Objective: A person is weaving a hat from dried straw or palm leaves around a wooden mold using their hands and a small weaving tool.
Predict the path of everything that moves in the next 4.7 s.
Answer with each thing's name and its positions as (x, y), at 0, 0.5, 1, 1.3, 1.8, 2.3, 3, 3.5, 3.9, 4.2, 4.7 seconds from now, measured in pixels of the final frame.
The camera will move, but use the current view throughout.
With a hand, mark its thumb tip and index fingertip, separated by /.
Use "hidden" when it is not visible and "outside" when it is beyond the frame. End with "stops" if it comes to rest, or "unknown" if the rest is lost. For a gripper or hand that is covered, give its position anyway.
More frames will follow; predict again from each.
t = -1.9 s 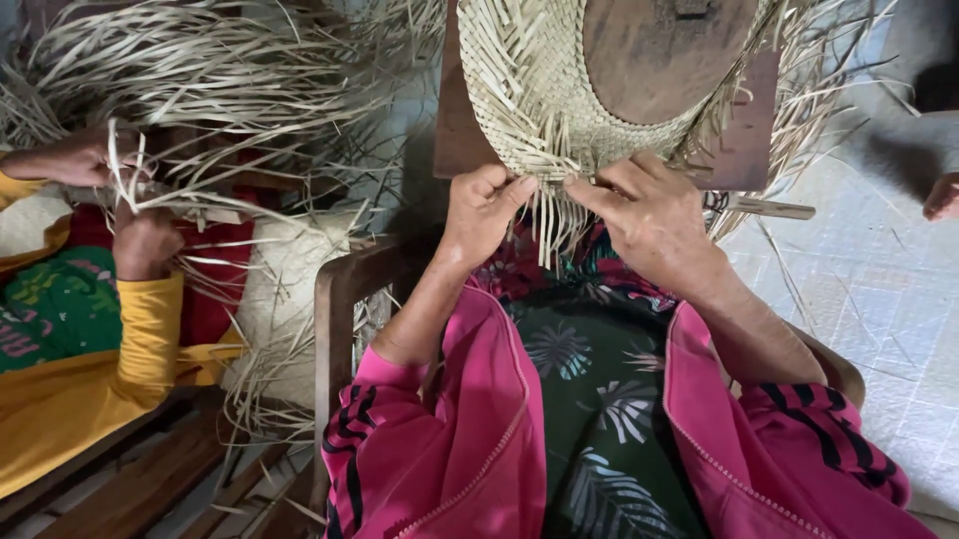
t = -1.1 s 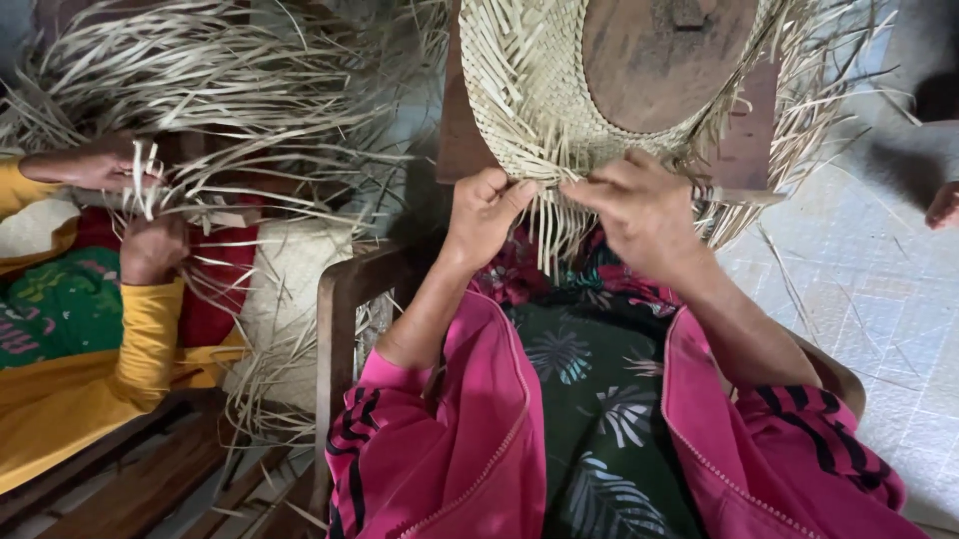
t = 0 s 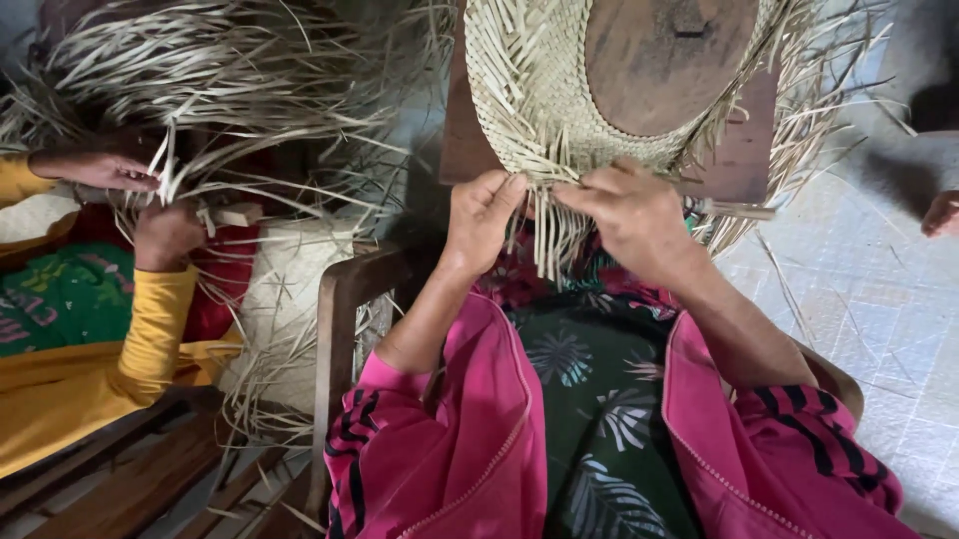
slim weaving tool with handle: (707, 207) (701, 211) (699, 202) (687, 198) (689, 199) (687, 198) (688, 199) (698, 201) (701, 203) (719, 209) (724, 210)
left hand: (521, 179)/(529, 208) (517, 181)/(519, 209) (526, 190)/(531, 203) (532, 194)/(534, 202) (527, 196)/(538, 193) (538, 215)/(531, 215) (533, 200)/(522, 191) (542, 198)/(527, 186) (557, 180)/(563, 182) (549, 182)/(534, 217) (533, 186)/(533, 197)
right hand: (593, 190)/(558, 194) (584, 193)/(553, 194) (587, 190)/(552, 190) (567, 190)/(548, 186) (564, 196)/(557, 189) (567, 198)/(561, 190) (569, 198)/(558, 190) (582, 193)/(557, 187) (583, 192)/(553, 191) (601, 192)/(555, 186) (637, 217)/(623, 205)

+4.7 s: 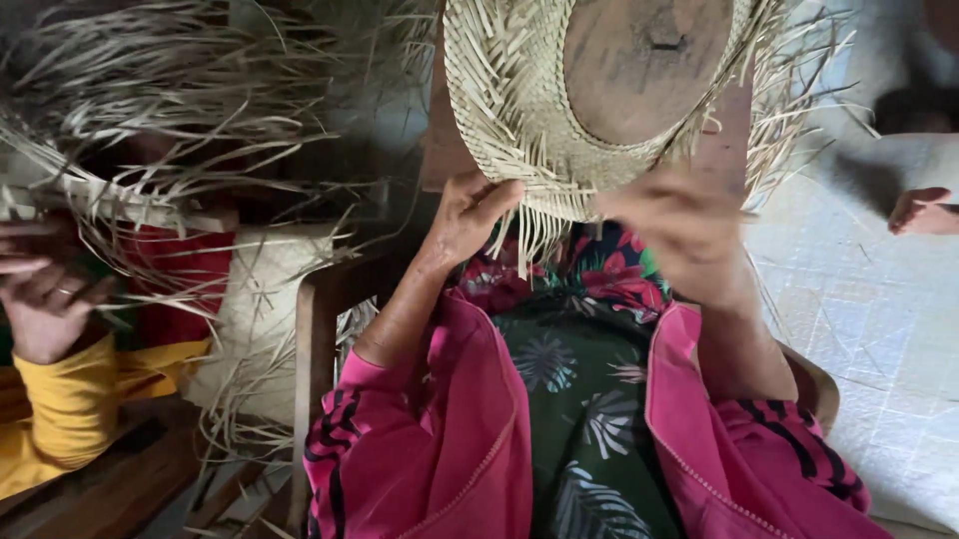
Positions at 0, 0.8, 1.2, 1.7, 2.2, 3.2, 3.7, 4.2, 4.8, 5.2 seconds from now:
slim weaving tool with handle: (703, 214) (710, 216) (715, 219) (687, 195) (690, 222) (670, 204) (666, 204) (668, 203) (670, 204) (677, 207)
left hand: (514, 191)/(514, 202) (518, 180)/(522, 193) (521, 181)/(522, 193) (533, 184)/(535, 184) (509, 181)/(511, 198) (513, 198)/(519, 193) (516, 215)/(506, 208) (522, 204)/(502, 195) (529, 198)/(507, 174) (495, 182)/(486, 175)
right hand: (618, 221)/(604, 210) (589, 201)/(555, 196) (587, 203)/(558, 198) (579, 195)/(555, 197) (573, 201)/(543, 197) (550, 200)/(540, 194) (547, 199)/(540, 191) (548, 199)/(541, 192) (553, 200)/(540, 194) (559, 194)/(530, 186)

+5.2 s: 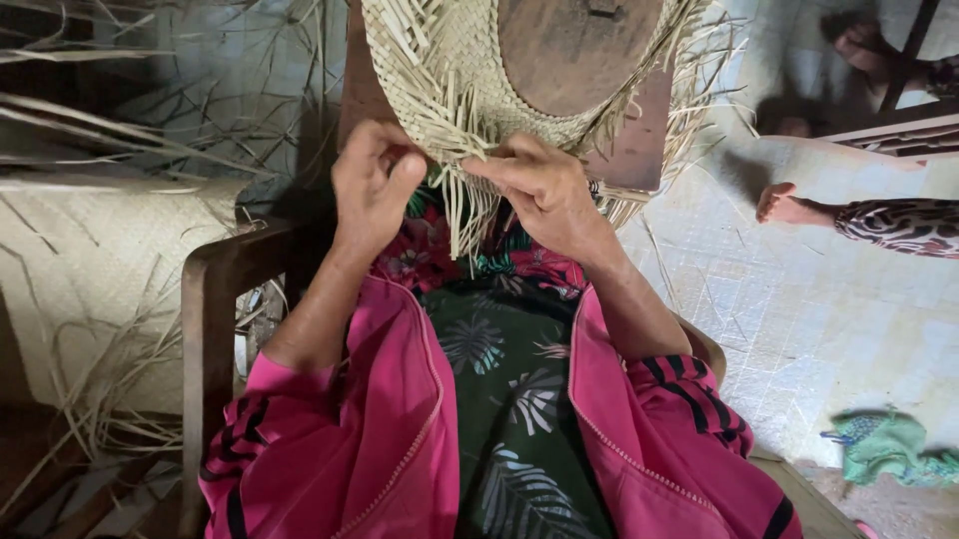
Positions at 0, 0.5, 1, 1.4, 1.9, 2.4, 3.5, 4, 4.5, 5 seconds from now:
slim weaving tool with handle: (607, 190) (650, 207) (624, 200) (624, 191) (608, 171) (597, 180) stops
left hand: (422, 152)/(412, 142) (451, 156)/(436, 194) (437, 158)/(432, 170) (446, 157)/(435, 178) (452, 155)/(432, 179) (442, 153)/(429, 175) (442, 175)/(444, 175) (429, 178)/(450, 173) (443, 179)/(456, 173) (446, 185)/(442, 181)
right hand: (491, 170)/(461, 159) (556, 179)/(508, 174) (526, 176)/(491, 175) (516, 170)/(480, 165) (505, 169)/(481, 168) (493, 171)/(475, 169) (478, 173)/(463, 173) (479, 168)/(470, 169) (478, 176)/(474, 173) (485, 164)/(472, 160)

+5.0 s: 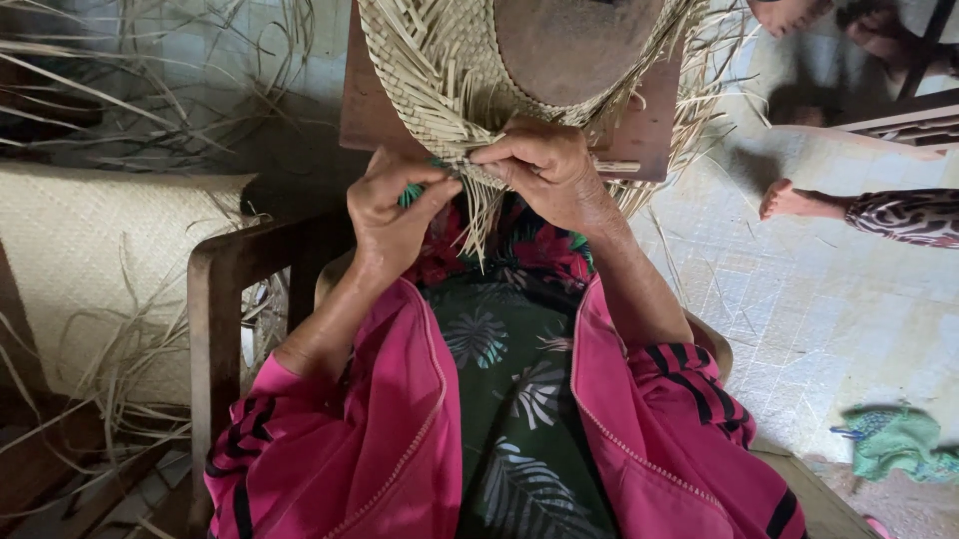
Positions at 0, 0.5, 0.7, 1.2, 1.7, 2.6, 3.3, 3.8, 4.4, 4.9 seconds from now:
slim weaving tool with handle: (602, 166) (603, 167) (605, 168) (613, 172) (664, 177) (635, 186) (627, 192) (598, 171) (606, 173) (599, 167)
left hand: (447, 176)/(442, 172) (453, 177)/(433, 168) (457, 169)/(431, 141) (422, 150)/(421, 153) (449, 148)/(437, 182) (439, 153)/(426, 174) (443, 152)/(426, 176) (444, 146)/(424, 173) (435, 144)/(444, 167) (447, 172)/(446, 187)
right hand: (487, 155)/(473, 151) (487, 162)/(478, 159) (488, 162)/(479, 161) (495, 164)/(473, 161) (561, 147)/(515, 150) (506, 165)/(476, 160) (503, 173)/(475, 164) (487, 166)/(466, 160) (490, 162)/(464, 169) (479, 158)/(467, 168)

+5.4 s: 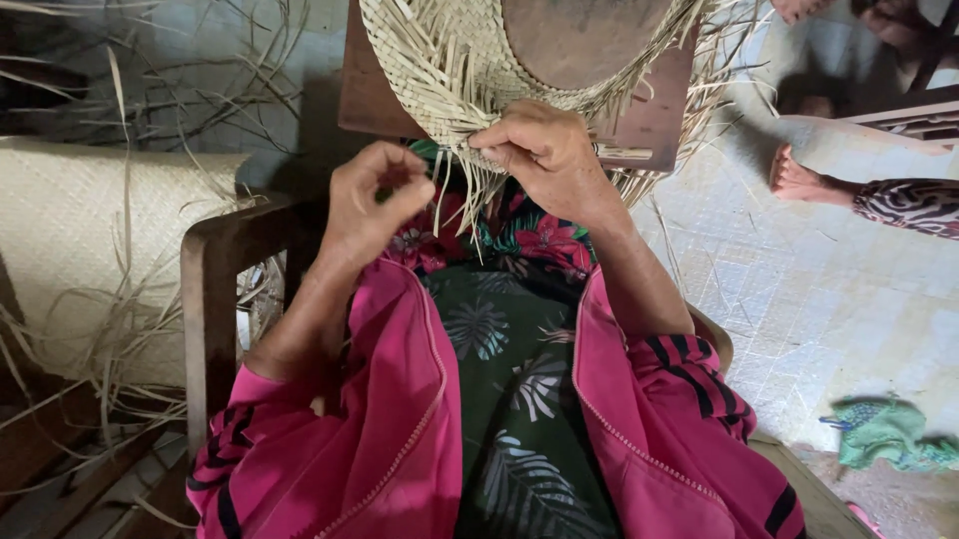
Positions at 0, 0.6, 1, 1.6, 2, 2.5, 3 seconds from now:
left hand: (432, 190)/(424, 167) (419, 251)/(415, 253) (410, 165)/(371, 172) (437, 157)/(453, 147) (468, 194)/(467, 186) (454, 156)/(436, 150) (458, 153)/(426, 131)

